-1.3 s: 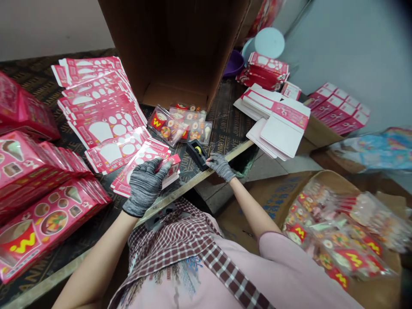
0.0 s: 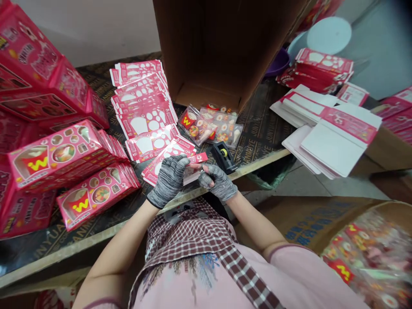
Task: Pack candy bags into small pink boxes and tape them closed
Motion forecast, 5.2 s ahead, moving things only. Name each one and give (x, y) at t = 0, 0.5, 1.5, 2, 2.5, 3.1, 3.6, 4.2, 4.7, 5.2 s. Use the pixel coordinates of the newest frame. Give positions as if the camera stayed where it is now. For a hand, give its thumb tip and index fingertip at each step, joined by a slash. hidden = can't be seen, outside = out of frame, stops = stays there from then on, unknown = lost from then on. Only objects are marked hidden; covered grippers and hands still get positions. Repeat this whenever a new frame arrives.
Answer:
small pink candy box: (192, 167) (192, 165) (184, 169) (183, 176) (193, 177) (193, 166) (194, 162) (195, 163) (195, 167) (89, 198)
left hand: (181, 168)/(188, 160) (189, 161)/(189, 160) (167, 161)/(169, 154) (176, 173)/(172, 171) (182, 176)/(186, 172) (186, 170)/(193, 164) (185, 166)/(192, 158) (184, 169)/(191, 161) (190, 170)/(188, 161) (57, 223)/(36, 208)
right hand: (202, 168)/(187, 168) (186, 186)/(190, 192) unknown

